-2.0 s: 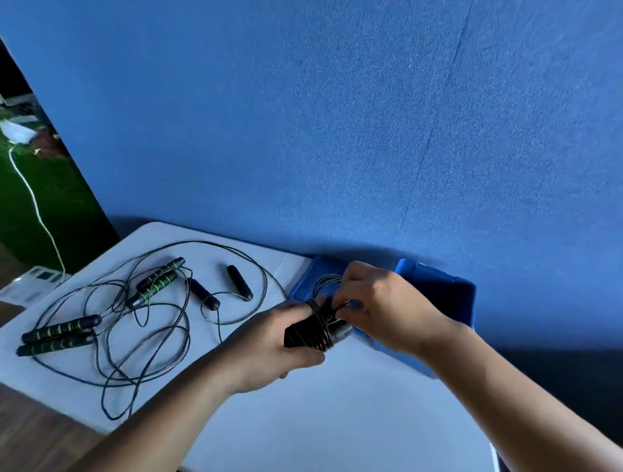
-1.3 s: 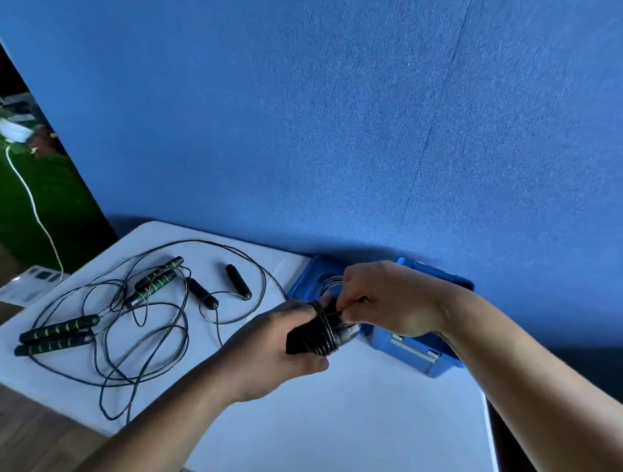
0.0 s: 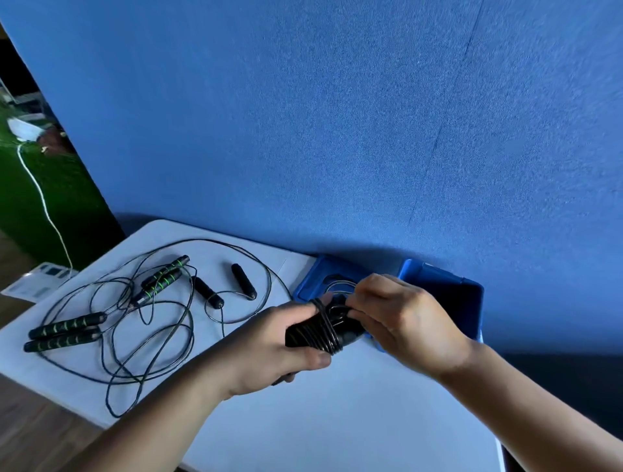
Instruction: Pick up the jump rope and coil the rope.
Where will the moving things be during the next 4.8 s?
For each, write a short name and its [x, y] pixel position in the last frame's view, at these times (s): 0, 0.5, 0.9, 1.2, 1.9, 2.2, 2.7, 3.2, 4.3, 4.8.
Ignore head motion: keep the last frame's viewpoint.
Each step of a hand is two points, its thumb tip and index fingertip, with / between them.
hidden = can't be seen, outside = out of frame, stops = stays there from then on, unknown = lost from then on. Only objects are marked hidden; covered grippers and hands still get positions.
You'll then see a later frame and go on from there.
black jump rope with blue-accented handles: [321, 329] [320, 328] [323, 332] [320, 316] [323, 321] [325, 321] [317, 293] [325, 293] [314, 286] [292, 280]
left hand: [327, 356]/[341, 314] [329, 357]/[336, 330] [333, 357]/[337, 333] [341, 338]/[338, 316] [344, 342]/[340, 319] [348, 346]/[339, 327] [331, 317]/[328, 300] [339, 324]/[301, 287] [332, 311]/[327, 275] [311, 288]/[302, 267]
right hand: [353, 306]/[349, 303] [342, 310]/[337, 309] [347, 313]/[339, 314] [343, 312]/[339, 314] [329, 321]/[342, 327] [335, 321]/[342, 322] [366, 329]/[371, 338] [379, 350]/[403, 363] [369, 365]/[368, 361] [372, 329]/[366, 315]

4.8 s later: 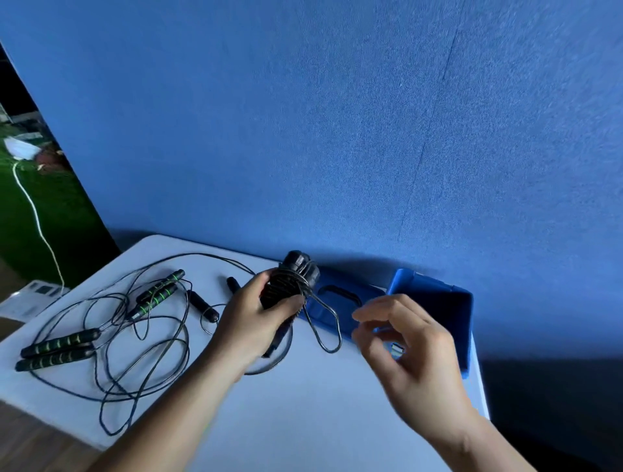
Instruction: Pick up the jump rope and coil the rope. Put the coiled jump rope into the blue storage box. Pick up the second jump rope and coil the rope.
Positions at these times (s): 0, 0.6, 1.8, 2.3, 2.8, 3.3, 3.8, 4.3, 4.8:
black jump rope with blue-accented handles: [285, 289] [341, 299] [419, 304] [403, 307] [405, 311] [403, 312] hidden hidden hidden
left hand: [304, 297]/[295, 277] [315, 322]/[329, 285] [405, 303]/[412, 295] unknown
right hand: [361, 333]/[355, 320] [343, 309]/[334, 299] [427, 312]/[421, 308] [419, 314]/[417, 316] [417, 315]/[416, 316] [411, 301]/[414, 297] [326, 290]/[325, 283] [253, 301]/[251, 299] [234, 291]/[236, 291]

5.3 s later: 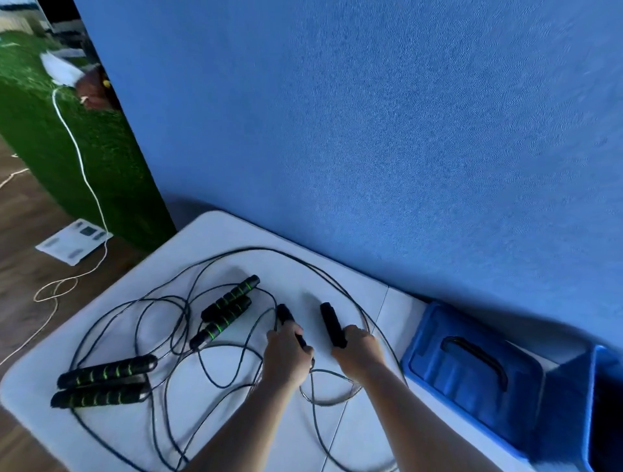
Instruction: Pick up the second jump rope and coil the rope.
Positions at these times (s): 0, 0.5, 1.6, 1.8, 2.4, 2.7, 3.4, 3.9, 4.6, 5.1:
jump rope with all-black foam handles: [313, 329] [372, 279] outside outside outside hidden outside outside outside outside
left hand: [307, 345]/[300, 333] [371, 309]/[358, 267] outside unknown
right hand: [339, 352]/[340, 342] [396, 314]/[396, 304] outside outside unknown

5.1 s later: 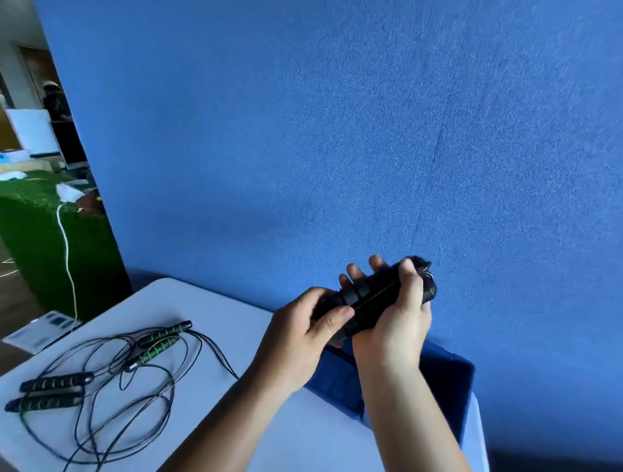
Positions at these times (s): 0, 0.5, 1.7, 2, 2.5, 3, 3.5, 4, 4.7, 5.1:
jump rope with all-black foam handles: [373, 300] [361, 296] [309, 295] [314, 287] [300, 294] [326, 280] [289, 318] [289, 328] stops
left hand: [349, 305]/[343, 311] [337, 280]/[326, 302] [279, 276]/[273, 296] [284, 272]/[274, 287] [263, 275]/[263, 299] [285, 269]/[295, 306] [258, 302]/[256, 319] [268, 308]/[259, 319] [256, 285]/[243, 325] [252, 292]/[237, 328]
right hand: [400, 263]/[394, 262] [377, 274]/[382, 261] [314, 320]/[327, 330] [291, 351]/[325, 370] [299, 341]/[320, 357] [286, 349]/[286, 347] [341, 288]/[321, 297] [306, 363]/[306, 305] [309, 351]/[316, 314] [307, 358]/[310, 317]

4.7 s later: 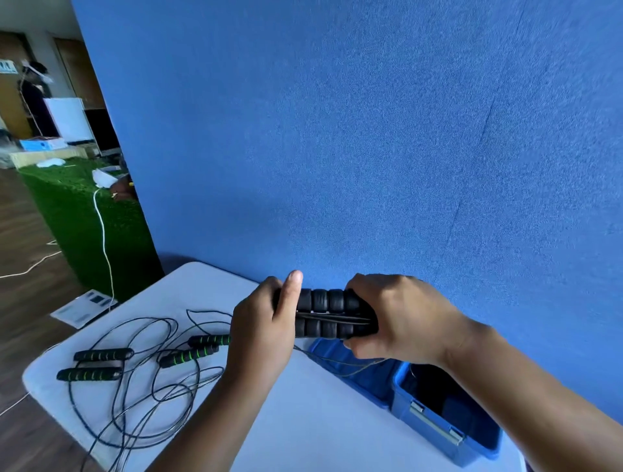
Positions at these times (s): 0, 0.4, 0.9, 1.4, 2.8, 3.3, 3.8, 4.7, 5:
jump rope with all-black foam handles: [325, 313] [326, 317] [323, 332] [326, 342] [340, 342] [301, 343] [300, 304] [281, 330] [278, 294]
left hand: [295, 272]/[281, 312] [290, 278]/[275, 315] [292, 296]/[277, 323] [295, 297]/[278, 323] [299, 295]/[278, 315] [270, 289]/[253, 313] [255, 270]/[242, 299] [252, 280]/[234, 300] [240, 254]/[221, 282]
right hand: [350, 341]/[356, 304] [349, 349]/[349, 306] [342, 274]/[360, 270] [323, 251]/[345, 248] [329, 319]/[346, 323] [310, 289]/[337, 301] [276, 367]/[270, 398] [291, 292]/[304, 317] [273, 327]/[264, 356]

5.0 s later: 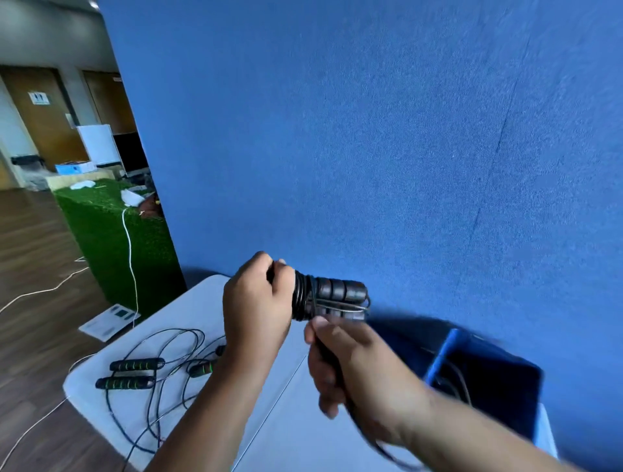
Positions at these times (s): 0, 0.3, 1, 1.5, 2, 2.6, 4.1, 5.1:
jump rope with all-black foam handles: [316, 298] [328, 293] [343, 335] [329, 350] [333, 302] [343, 345] [330, 335] [346, 339]
left hand: [279, 263]/[264, 288] [282, 268]/[275, 288] [302, 299]/[294, 315] [301, 306]/[308, 314] [290, 279]/[309, 281] [314, 298]/[321, 310] [298, 289]/[306, 300] [299, 321]/[317, 337]
right hand: [314, 327]/[309, 354] [334, 347]/[331, 376] [354, 332]/[363, 336] [337, 296]/[353, 316] [324, 369]/[323, 399] [357, 286]/[386, 290] [360, 295]/[384, 302] [359, 340]/[371, 361]

